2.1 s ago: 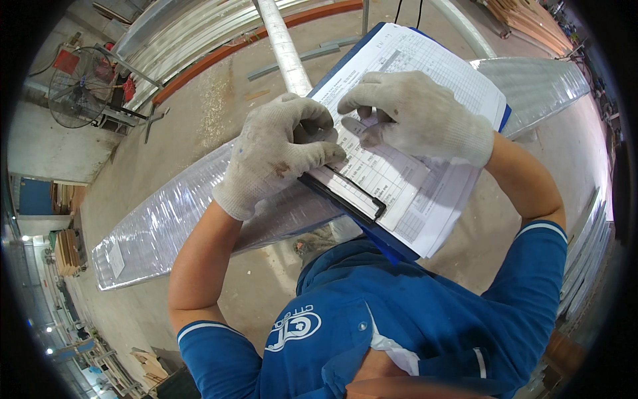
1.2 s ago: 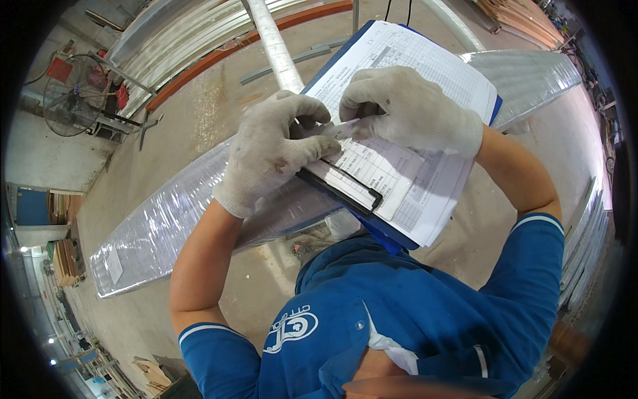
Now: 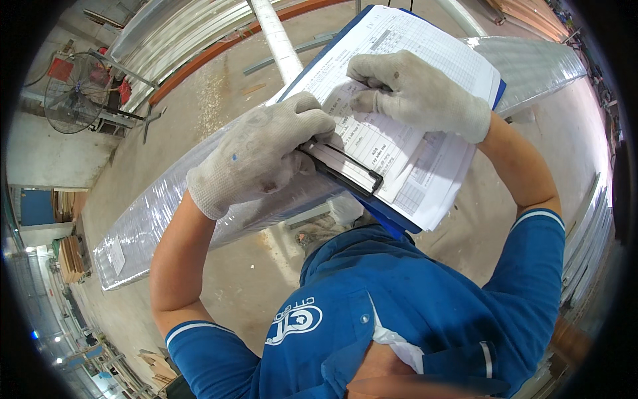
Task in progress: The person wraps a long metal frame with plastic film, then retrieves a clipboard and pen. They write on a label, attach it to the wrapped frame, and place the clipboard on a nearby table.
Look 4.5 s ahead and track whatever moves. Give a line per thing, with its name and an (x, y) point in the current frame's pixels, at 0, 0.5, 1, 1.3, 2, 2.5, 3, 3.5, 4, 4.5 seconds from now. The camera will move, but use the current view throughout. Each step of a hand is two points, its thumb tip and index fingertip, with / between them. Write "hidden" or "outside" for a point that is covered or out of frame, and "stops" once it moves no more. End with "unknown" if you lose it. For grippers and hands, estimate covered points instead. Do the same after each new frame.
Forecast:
white printed label: (377, 138) (389, 101) (388, 144) (391, 149) (380, 164) (380, 171) (346, 168) (346, 172) stops
left hand: (298, 151)/(324, 137) (306, 122)/(302, 99) (298, 142)/(316, 134) (304, 152)/(317, 143) (308, 197)/(315, 185) (339, 227)/(340, 210) (314, 227)/(316, 216) (331, 234)/(330, 221) (326, 225)/(325, 215) (325, 224)/(323, 214)
right hand: (356, 104)/(360, 87) (387, 63)/(384, 55) (381, 100)/(378, 86) (380, 104)/(371, 84) (371, 124)/(339, 104) (361, 140)/(329, 134) (327, 140)/(297, 135) (329, 150)/(298, 145) (331, 150)/(299, 144) (333, 154)/(304, 147)

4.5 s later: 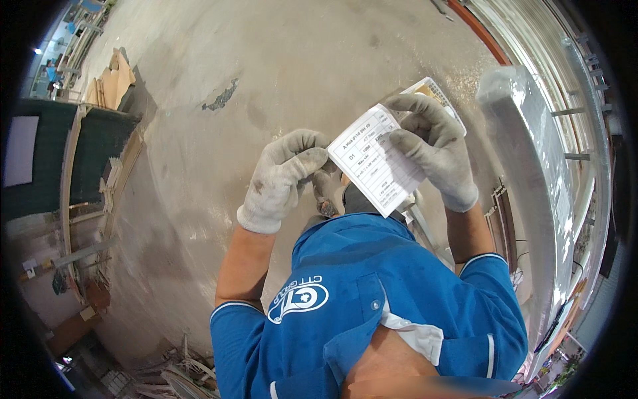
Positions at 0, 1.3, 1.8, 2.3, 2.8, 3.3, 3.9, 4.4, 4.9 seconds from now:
white printed label: (378, 160) (363, 168) (361, 133) (395, 84) (420, 50) (520, 131) (578, 180) (601, 209) (600, 214)
white label backing paper: hidden hidden hidden hidden hidden (492, 80) (528, 77) (540, 111) (556, 141)
left hand: (317, 153)/(328, 149) (338, 128)/(346, 131) (334, 104)/(340, 110) (389, 84)/(390, 89) (407, 36)/(408, 39) (474, 47)/(476, 52) (526, 71)/(525, 73) (540, 101)/(539, 101) (556, 137)/(553, 138)
right hand: (393, 136)/(389, 104) (386, 166)/(405, 153) (389, 131)/(405, 125) (394, 96)/(399, 92) (439, 65)/(436, 61) (535, 157)/(536, 144) (598, 264)/(600, 267) (600, 212)/(605, 216) (581, 196)/(593, 195)

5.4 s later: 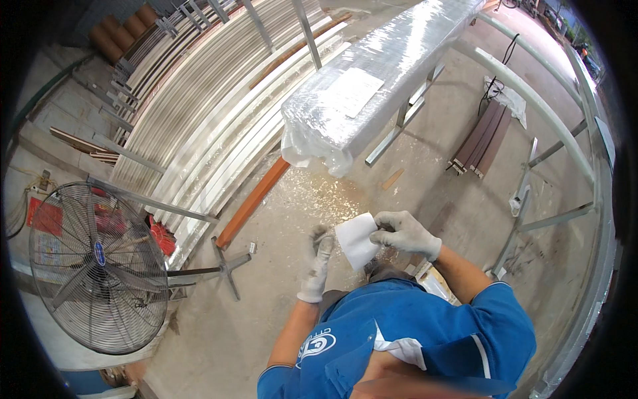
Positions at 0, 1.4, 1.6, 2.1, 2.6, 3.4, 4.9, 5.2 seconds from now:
white label backing paper: (357, 239) (358, 233) (361, 231) (357, 225) (353, 219) (343, 212) hidden hidden
left hand: (335, 239)/(324, 226) (348, 238)/(349, 228) (352, 227)/(349, 223) (365, 219)/(363, 218) (350, 210)/(350, 214) (338, 209)/(348, 211) (321, 213)/(328, 209) (335, 228)/(343, 223)
right hand: (374, 239)/(375, 235) (363, 228)/(357, 220) (366, 232)/(360, 225) (369, 221)/(369, 220) (358, 220)/(358, 219) (346, 217)/(352, 203) (358, 223)/(361, 218) (372, 257)/(381, 251)

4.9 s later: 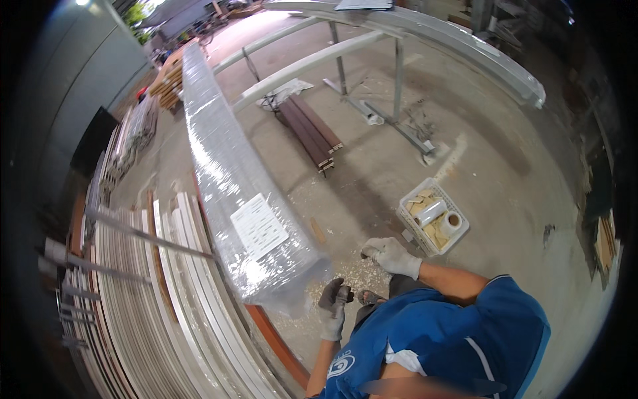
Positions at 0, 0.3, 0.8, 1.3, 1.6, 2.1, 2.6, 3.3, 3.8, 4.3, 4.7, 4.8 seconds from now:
blue clipboard with papers: (364, 4) (364, 4) (364, 4) (364, 4) (364, 4) (364, 4) (364, 4) outside outside outside outside outside
left hand: (345, 286)/(341, 280) (364, 275)/(359, 269) (462, 246)/(457, 243) (545, 185)/(542, 180) (535, 78)/(528, 70) (533, 59)/(520, 50) outside/(437, 5) outside outside outside outside outside
right hand: (365, 252)/(360, 249) (400, 244)/(396, 236) (520, 237)/(519, 233) (555, 230)/(556, 228) (564, 197)/(564, 195) (558, 147)/(558, 147) (519, 69)/(517, 68) (501, 71)/(503, 75) outside outside outside outside

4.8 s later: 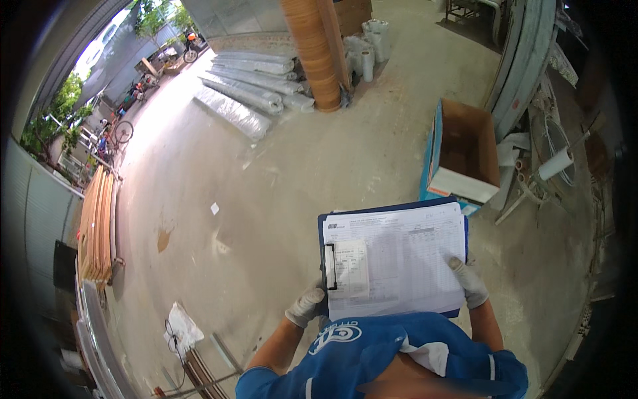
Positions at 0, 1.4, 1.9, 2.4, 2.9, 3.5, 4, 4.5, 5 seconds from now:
blue clipboard with papers: (393, 261) (386, 34) (369, 3) outside outside outside outside outside (358, 5)
left hand: (328, 300)/(344, 278) (335, 61)/(335, 67) (321, 75)/(320, 81) (333, 67)/(334, 71) (348, 49)/(349, 53) (352, 47)/(354, 51) (349, 35)/(348, 39) outside/(343, 2) outside/(356, 5)
right hand: (448, 261)/(444, 249) (404, 32)/(405, 36) (380, 4)/(381, 6) outside outside outside outside outside outside/(363, 1)

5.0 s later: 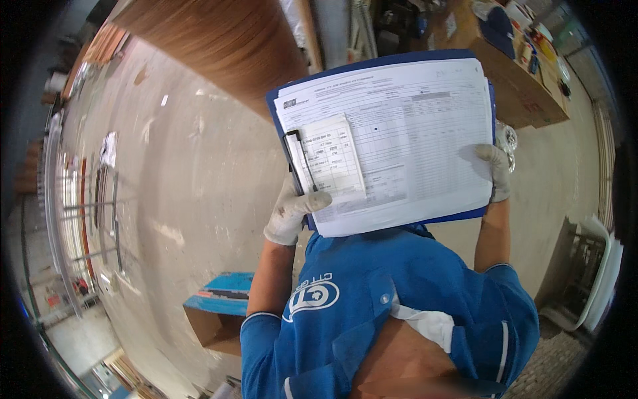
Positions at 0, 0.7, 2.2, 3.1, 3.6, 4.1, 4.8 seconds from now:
blue clipboard with papers: (384, 145) (374, 157) (399, 161) (399, 182) (447, 139) (499, 106) (536, 99)
blue marker pen: hidden hidden (579, 55) (545, 29) hidden hidden hidden
left hand: (330, 197)/(330, 157) (326, 228)/(321, 195) (327, 247)/(324, 200) (365, 286)/(346, 251) (409, 270)/(401, 239) (464, 242)/(442, 195) (495, 239)/(485, 198)
right hand: (475, 151)/(468, 135) (443, 148)/(440, 121) (584, 111)/(580, 110) (551, 45)/(549, 35) unknown

